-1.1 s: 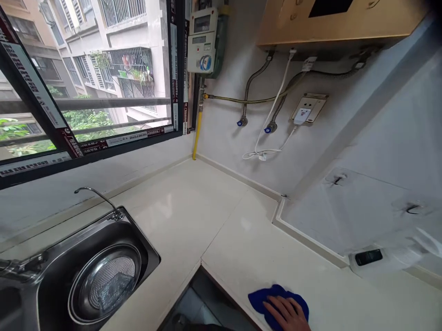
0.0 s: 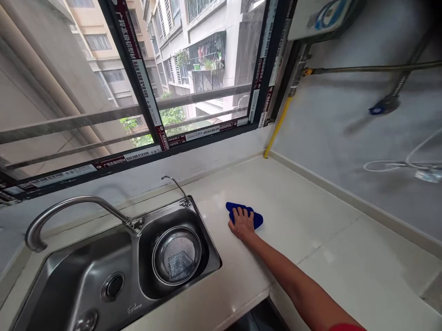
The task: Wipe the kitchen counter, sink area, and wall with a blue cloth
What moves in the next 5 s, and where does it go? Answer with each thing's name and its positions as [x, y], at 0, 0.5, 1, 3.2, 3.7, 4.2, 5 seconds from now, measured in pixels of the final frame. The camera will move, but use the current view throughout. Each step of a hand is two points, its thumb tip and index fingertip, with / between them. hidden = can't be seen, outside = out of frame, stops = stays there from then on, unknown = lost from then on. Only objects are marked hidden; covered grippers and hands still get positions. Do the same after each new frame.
blue cloth: [244, 215] [229, 228] [243, 279] [386, 261] [396, 327] [261, 276] [189, 314]
right hand: [231, 220]/[233, 209] [222, 242]/[217, 227] [247, 309]/[230, 285] [367, 264]/[369, 250] [354, 312]/[366, 298] [248, 286]/[245, 266] outside/[173, 330]

